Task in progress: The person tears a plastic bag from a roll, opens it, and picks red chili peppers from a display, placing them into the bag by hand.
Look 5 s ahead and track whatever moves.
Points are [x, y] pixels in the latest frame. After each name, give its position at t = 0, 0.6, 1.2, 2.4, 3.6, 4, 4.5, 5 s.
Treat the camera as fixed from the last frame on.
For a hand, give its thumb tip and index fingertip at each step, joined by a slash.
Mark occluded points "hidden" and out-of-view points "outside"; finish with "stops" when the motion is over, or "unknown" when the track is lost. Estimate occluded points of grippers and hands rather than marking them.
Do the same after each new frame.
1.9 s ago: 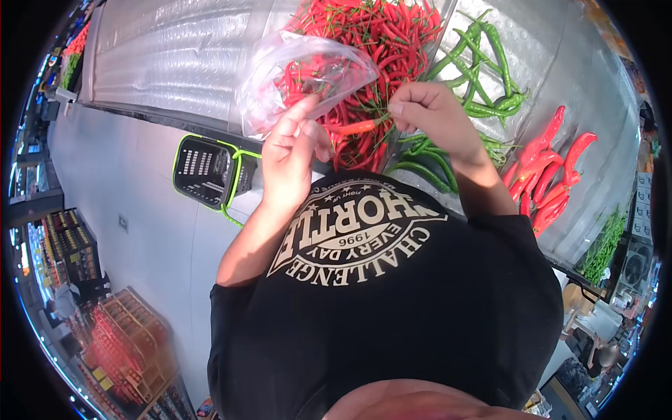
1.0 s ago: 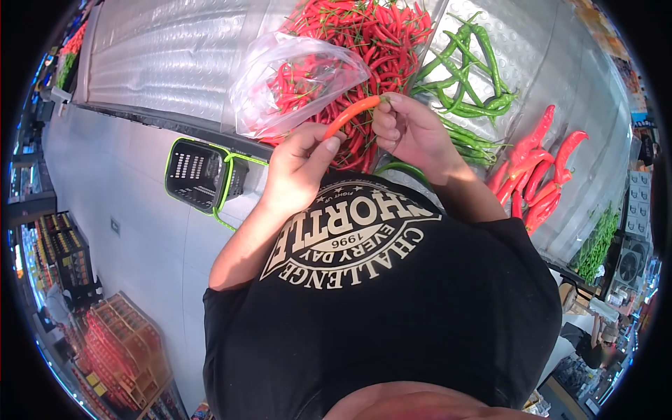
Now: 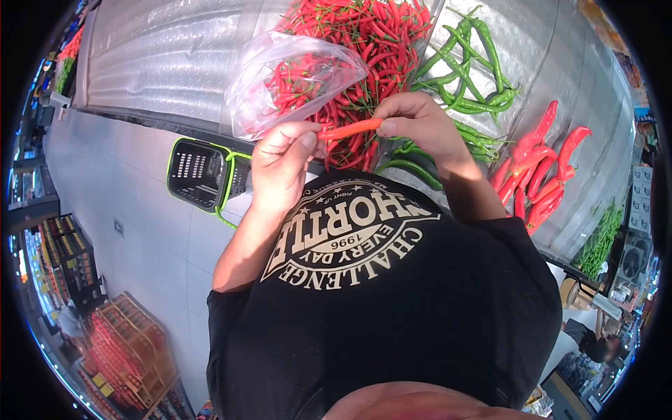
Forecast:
orange-red chili pepper: [351, 129] [346, 89] [292, 93] hidden hidden hidden hidden hidden
red chili pepper: hidden hidden hidden [326, 96] [331, 113] hidden hidden hidden
left hand: [308, 136]/[316, 127] [299, 129]/[301, 130] [312, 143]/[314, 146] [298, 121]/[300, 97] [295, 121]/[301, 115] [283, 128]/[290, 133] [287, 128]/[295, 144] [286, 124]/[296, 129]
right hand: [384, 126]/[376, 123] [382, 98]/[372, 98] [345, 13]/[349, 1] [352, 93]/[351, 109] [365, 110]/[358, 121] [328, 64]/[322, 61] [362, 6]/[367, 7] [364, 7]/[368, 16]

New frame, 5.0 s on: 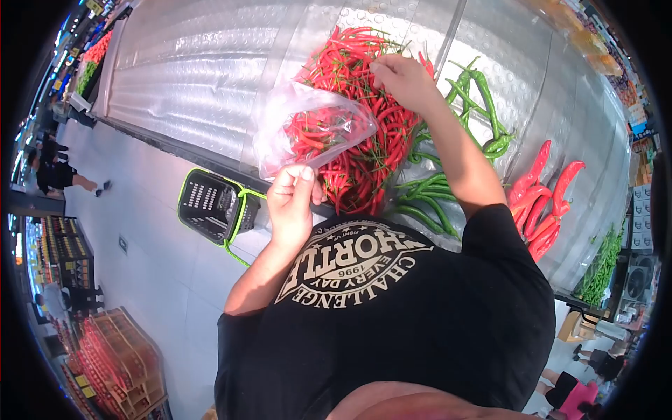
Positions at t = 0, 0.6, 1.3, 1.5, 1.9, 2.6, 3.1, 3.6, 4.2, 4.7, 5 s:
red chili pepper: [376, 80] [339, 177] [338, 181] [335, 179] [335, 153] hidden hidden hidden hidden hidden hidden
left hand: [307, 171]/[315, 176] [315, 169]/[321, 157] [312, 170]/[320, 173] [327, 175]/[332, 177] [335, 179]/[341, 180] [327, 179]/[335, 180] [326, 180]/[334, 180] [335, 180]/[341, 178] [323, 171]/[335, 164] [324, 170]/[333, 175] [317, 169]/[328, 171]
right hand: [377, 66]/[379, 74] [362, 187]/[367, 201] [363, 183]/[364, 193] [359, 185]/[360, 194] [363, 160]/[364, 169] [348, 62]/[354, 56] [356, 61]/[364, 60] [397, 86]/[400, 70] [364, 200]/[350, 169] [358, 189]/[356, 190] [361, 187]/[358, 194]

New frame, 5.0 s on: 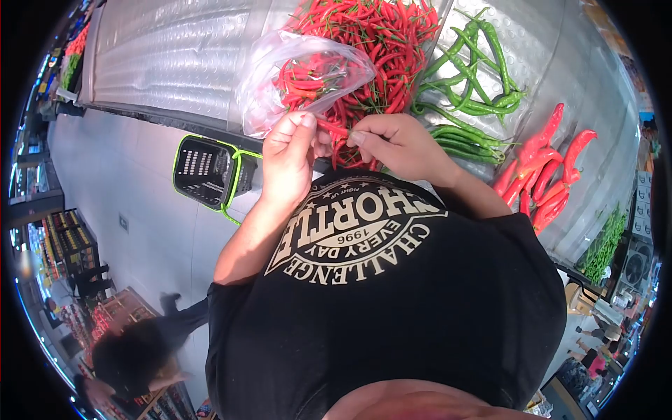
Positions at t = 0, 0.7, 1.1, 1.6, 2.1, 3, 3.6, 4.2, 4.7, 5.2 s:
red chili pepper: hidden hidden hidden [331, 93] [342, 123] [333, 124] [338, 93] hidden hidden hidden
left hand: [307, 119]/[319, 121] [294, 125]/[307, 125] [304, 124]/[314, 126] [306, 117]/[317, 102] [314, 123]/[319, 125] [291, 120]/[298, 122] [292, 118]/[298, 117] [302, 124]/[305, 121] [309, 129]/[312, 130] [311, 128]/[316, 129]
right hand: [358, 138]/[355, 146] [367, 49]/[371, 33] [389, 29]/[394, 29] [373, 93]/[365, 95] [365, 130]/[363, 123] [368, 130]/[372, 139] [378, 98]/[372, 106] [367, 15]/[365, 5] [344, 10]/[327, 6] [338, 6]/[333, 6]

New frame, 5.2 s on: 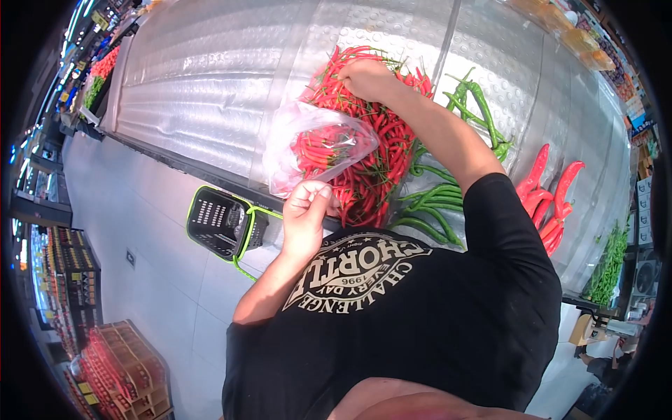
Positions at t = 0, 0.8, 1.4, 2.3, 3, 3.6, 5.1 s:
red chili pepper: hidden hidden [353, 162] [347, 188] hidden hidden hidden
red chili pepper: hidden [347, 189] [324, 178] [313, 193] [303, 205] [322, 199] hidden
left hand: [326, 190]/[330, 191] [341, 192]/[349, 187] [329, 188]/[334, 181] [334, 194]/[332, 185] [274, 183]/[316, 179] [298, 188]/[320, 184] [316, 188]/[323, 188]
right hand: [347, 80]/[342, 79] [364, 182]/[355, 177] [387, 158]/[381, 151] [369, 189]/[362, 190] [340, 168]/[339, 148] [344, 207]/[342, 202] [344, 99]/[339, 92]

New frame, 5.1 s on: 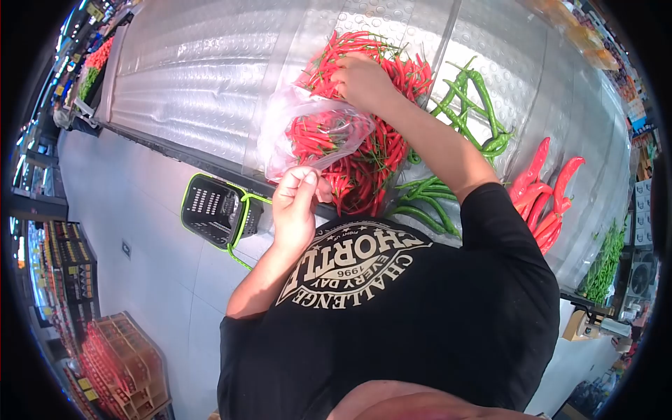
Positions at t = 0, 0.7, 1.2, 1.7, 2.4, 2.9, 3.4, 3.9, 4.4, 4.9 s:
red chili pepper: hidden [339, 180] [338, 183] [339, 182] [341, 181] [334, 137] hidden hidden hidden hidden
red chili pepper: hidden hidden hidden hidden hidden hidden hidden hidden [346, 124] [348, 172]
left hand: [310, 175]/[318, 174] [323, 177]/[328, 164] [316, 172]/[321, 168] [315, 170]/[324, 167] [327, 180]/[331, 170] [321, 175]/[331, 173] [321, 177]/[332, 175] [322, 178]/[332, 174] [311, 169]/[320, 157] [322, 172]/[326, 169]
right hand: [341, 83]/[336, 76] [358, 195]/[357, 201] [357, 195]/[353, 195] [361, 194]/[356, 200] [361, 195]/[357, 193] [359, 146]/[361, 146] [355, 78]/[363, 68] [355, 72]/[369, 74] [372, 128]/[373, 131] [374, 176]/[374, 169]

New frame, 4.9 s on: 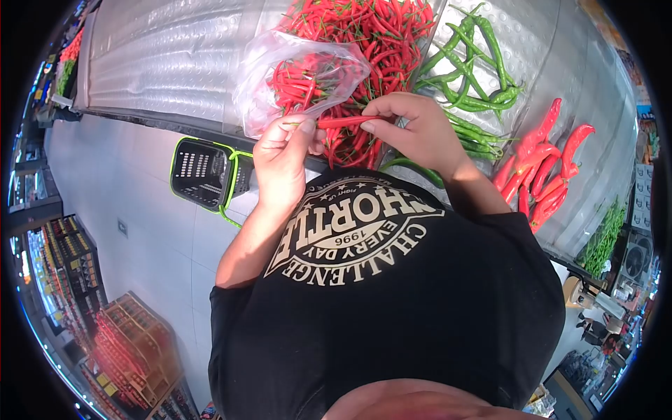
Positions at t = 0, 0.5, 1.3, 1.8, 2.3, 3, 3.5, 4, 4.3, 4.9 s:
red chili pepper: [338, 122] [339, 115] [339, 116] [334, 86] hidden hidden hidden hidden hidden hidden
left hand: [307, 123]/[312, 119] [304, 127]/[305, 114] [305, 129]/[305, 115] [294, 127]/[296, 116] [300, 127]/[302, 119] [304, 128]/[305, 119] [303, 128]/[305, 120] [303, 124]/[302, 105] [307, 125]/[309, 114] [302, 125]/[303, 113]
right hand: [371, 126]/[370, 118] [377, 119]/[372, 114] [377, 123]/[374, 119] [365, 86]/[367, 82] [367, 9]/[364, 5] [350, 8]/[346, 6] outside [364, 83]/[356, 88] [364, 114]/[359, 114] [372, 113]/[372, 119]

